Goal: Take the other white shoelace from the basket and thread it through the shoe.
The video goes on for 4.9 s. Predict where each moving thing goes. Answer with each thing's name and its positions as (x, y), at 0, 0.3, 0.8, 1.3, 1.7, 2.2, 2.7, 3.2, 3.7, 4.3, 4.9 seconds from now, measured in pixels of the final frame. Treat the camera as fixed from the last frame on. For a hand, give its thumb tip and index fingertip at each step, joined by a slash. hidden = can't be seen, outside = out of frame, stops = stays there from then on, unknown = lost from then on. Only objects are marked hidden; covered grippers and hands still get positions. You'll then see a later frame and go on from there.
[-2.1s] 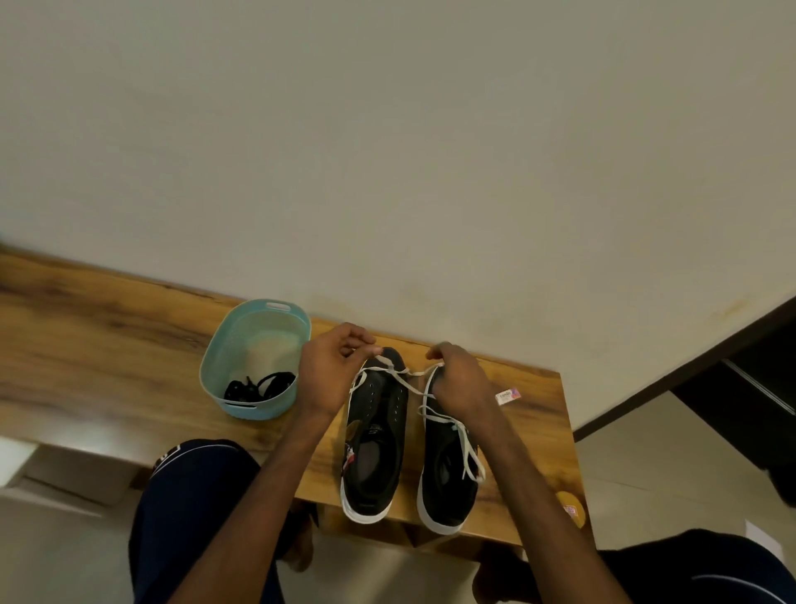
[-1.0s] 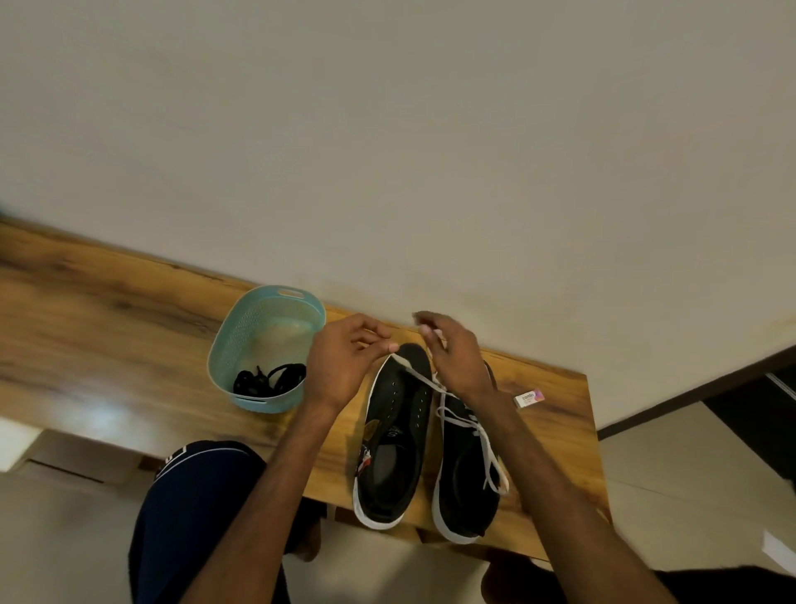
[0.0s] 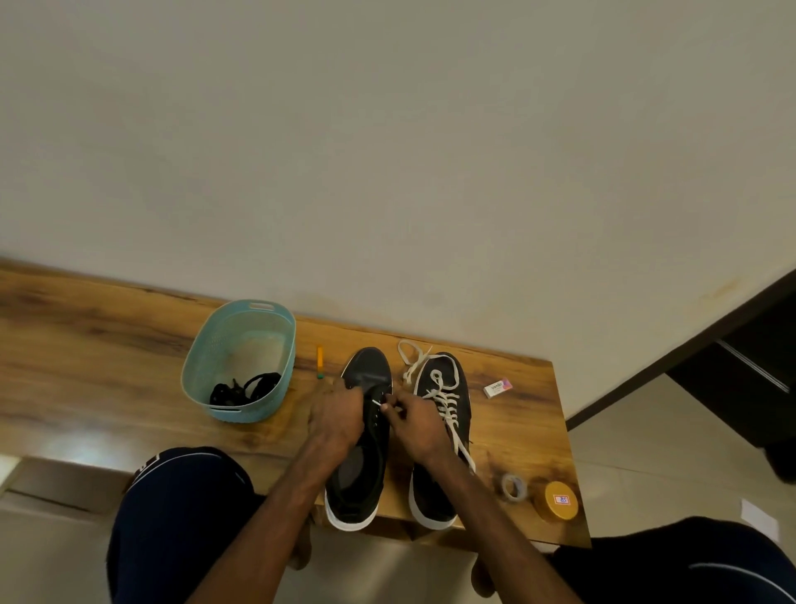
white shoelace: (417, 361) (415, 363) (416, 362) (419, 358) (418, 359) (415, 363) (415, 363) (417, 362) (418, 362) (416, 364) (363, 397)
left hand: (359, 412)/(363, 395) (372, 408)/(372, 390) (376, 398)/(380, 382) (366, 380)/(371, 378) (372, 399)/(356, 381) (345, 385)/(344, 393) (357, 387)/(356, 388) (314, 346)/(319, 350) (357, 381)/(348, 393) (365, 388)/(350, 377) (315, 355)/(302, 362)
right hand: (384, 405)/(383, 407) (398, 392)/(394, 396) (395, 389)/(396, 393) (393, 376)/(387, 378) (381, 378)/(380, 382) (363, 395)/(360, 399) (364, 392)/(361, 397) (354, 410)/(358, 383) (356, 415)/(362, 383) (357, 414)/(368, 383) (354, 414)/(371, 383)

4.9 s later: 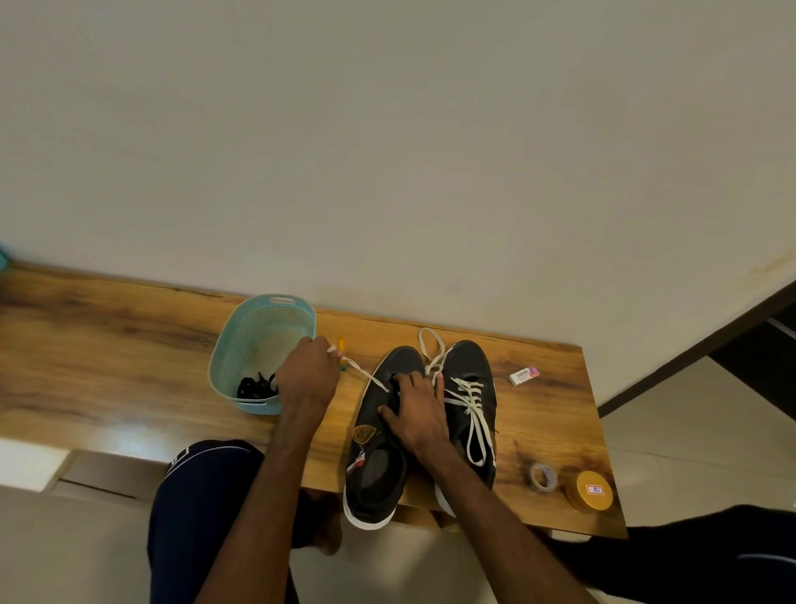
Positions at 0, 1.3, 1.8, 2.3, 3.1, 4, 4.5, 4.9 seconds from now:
white shoelace: (386, 387) (399, 394) (408, 434) (421, 481) (427, 509) (419, 462) (403, 392) (387, 390)
left hand: (336, 347)/(323, 354) (349, 360)/(339, 371) (326, 240)/(342, 260) (393, 171)/(361, 190) (427, 147)/(329, 45) (377, 265)/(372, 267) (394, 410)/(391, 415) (400, 414)/(397, 416)
right hand: (377, 405)/(393, 374) (414, 364)/(419, 355) (450, 255)/(428, 264) (461, 204)/(433, 212) (475, 140)/(433, 175) (495, 267)/(468, 285) (424, 387)/(429, 398) (420, 393)/(427, 410)

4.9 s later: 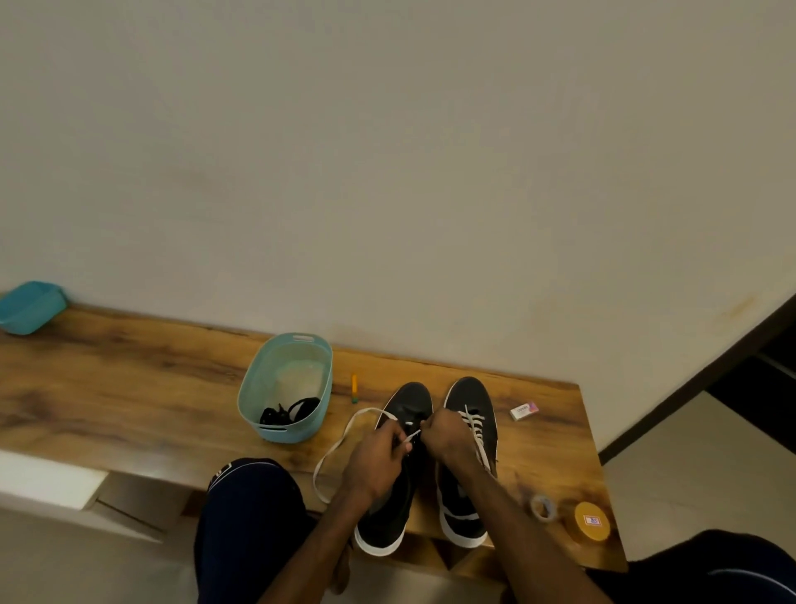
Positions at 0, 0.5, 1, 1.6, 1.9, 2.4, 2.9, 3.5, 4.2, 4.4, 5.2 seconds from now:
white shoelace: (396, 420) (397, 421) (410, 427) (428, 476) (429, 486) (427, 490) (429, 486) (424, 483) (408, 430) (408, 425) (389, 417)
left hand: (407, 441)/(404, 443) (403, 442)/(399, 444) (388, 409)/(383, 412) (416, 196)/(410, 204) (437, 191)/(440, 194) (439, 188)/(431, 191) (432, 186)/(411, 197) (383, 199)/(394, 206) (364, 407)/(359, 416) (377, 417)/(370, 411) (400, 469)/(382, 425)
right hand: (426, 424)/(432, 440) (430, 428)/(431, 423) (446, 397)/(441, 384) (464, 187)/(454, 189) (461, 178)/(452, 177) (461, 184)/(456, 181) (450, 192)/(448, 192) (470, 196)/(452, 198) (440, 392)/(433, 399) (432, 418)/(430, 421) (417, 421)/(414, 420)

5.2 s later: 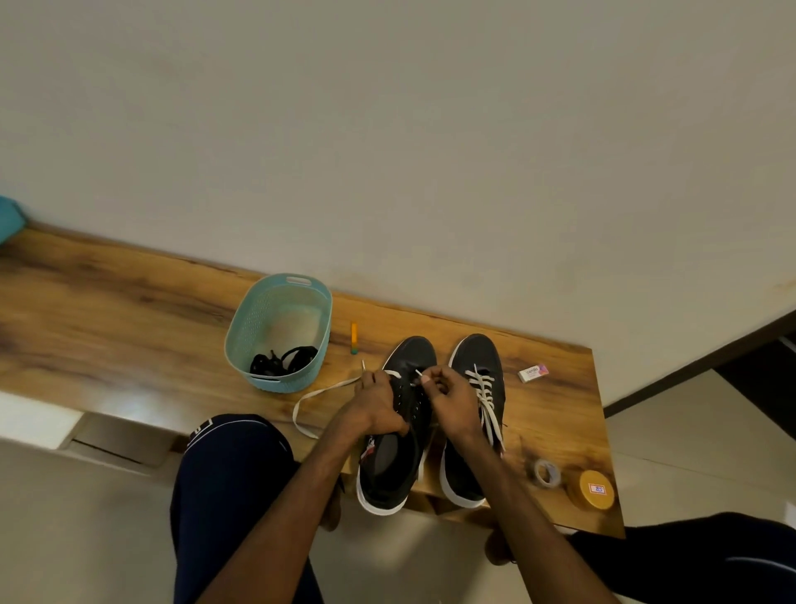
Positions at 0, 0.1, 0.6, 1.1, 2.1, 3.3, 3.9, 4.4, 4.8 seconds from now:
white shoelace: (392, 374) (391, 374) (392, 375) (391, 374) (384, 379) (373, 392) (348, 397) (360, 377) (360, 395)
left hand: (401, 428)/(383, 380) (396, 410)/(382, 379) (401, 382)/(395, 381) (394, 389)/(395, 379) (337, 341)/(344, 341) (334, 325)/(346, 344) (338, 338)/(339, 352) (339, 355)/(329, 363) (363, 326)/(368, 324)
right hand: (423, 379)/(419, 379) (418, 381)/(414, 380) (406, 386)/(405, 388) (411, 394)/(402, 395) (404, 396)/(419, 381) (407, 391)/(414, 390) (357, 378)/(361, 374) (383, 284)/(380, 272) (377, 328)/(382, 322)

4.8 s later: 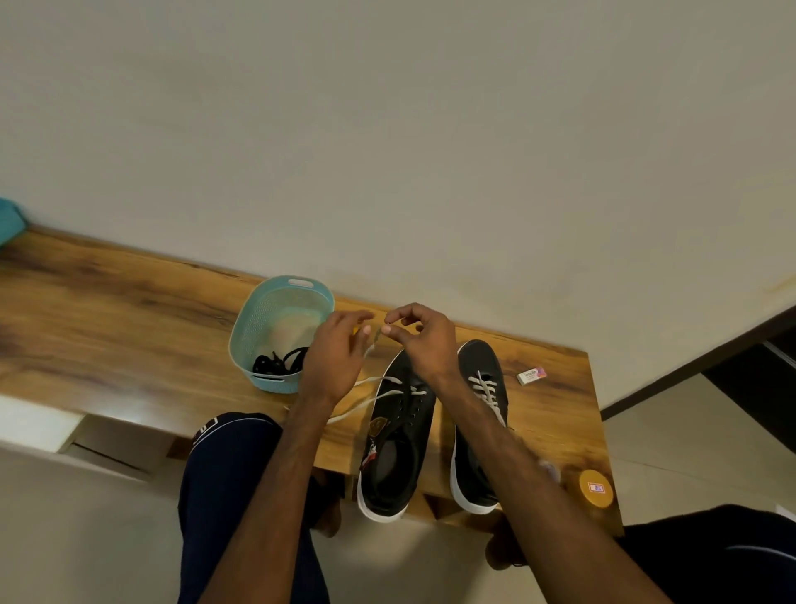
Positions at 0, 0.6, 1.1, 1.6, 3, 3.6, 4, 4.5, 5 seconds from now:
white shoelace: (367, 395) (385, 391) (338, 399) (340, 399) (399, 400) (418, 408) (405, 399) (413, 405) (419, 412)
black sneaker with white sole: (396, 433) (397, 431) (401, 433) (408, 435) (401, 439) (402, 442) (404, 448) (404, 448) (407, 454)
left hand: (369, 327)/(374, 325) (389, 356)/(392, 356) (414, 391)/(420, 390) (419, 398)/(415, 387) (411, 414)/(364, 391) (409, 422)/(364, 404) (382, 405)/(370, 409) (383, 403)/(365, 394) (413, 432)/(396, 418)
right hand: (383, 329)/(388, 323) (399, 446)/(417, 400) (434, 414)/(426, 402) (442, 412)/(430, 398) (466, 379)/(463, 379) (484, 476)/(484, 479) (435, 422)/(442, 425) (447, 426)/(456, 430) (468, 407)/(462, 407)

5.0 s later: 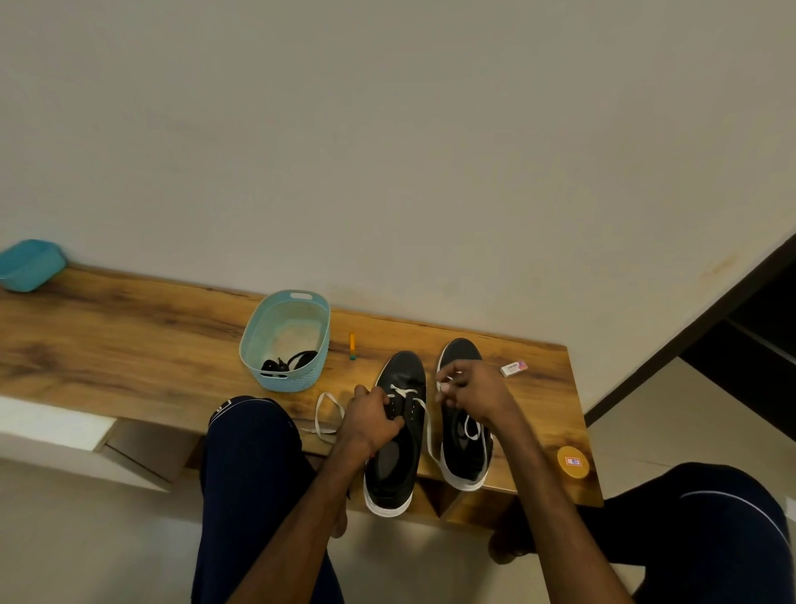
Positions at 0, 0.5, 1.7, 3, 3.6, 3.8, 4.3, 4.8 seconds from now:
white shoelace: (403, 394) (396, 389) (398, 393) (404, 400) (394, 400) (391, 396) (380, 398) (380, 402)
left hand: (401, 415)/(386, 405) (377, 401)/(380, 418) (386, 404)/(388, 402) (359, 394)/(360, 389) (362, 396)/(371, 402) (382, 404)/(377, 412) (348, 372)/(356, 377) (379, 404)/(361, 403)
right hand: (445, 387)/(439, 387) (401, 402)/(401, 406) (387, 410)/(392, 413) (434, 428)/(446, 448) (414, 422)/(419, 425) (387, 416)/(405, 414) (385, 432)/(412, 407) (386, 430)/(411, 411)

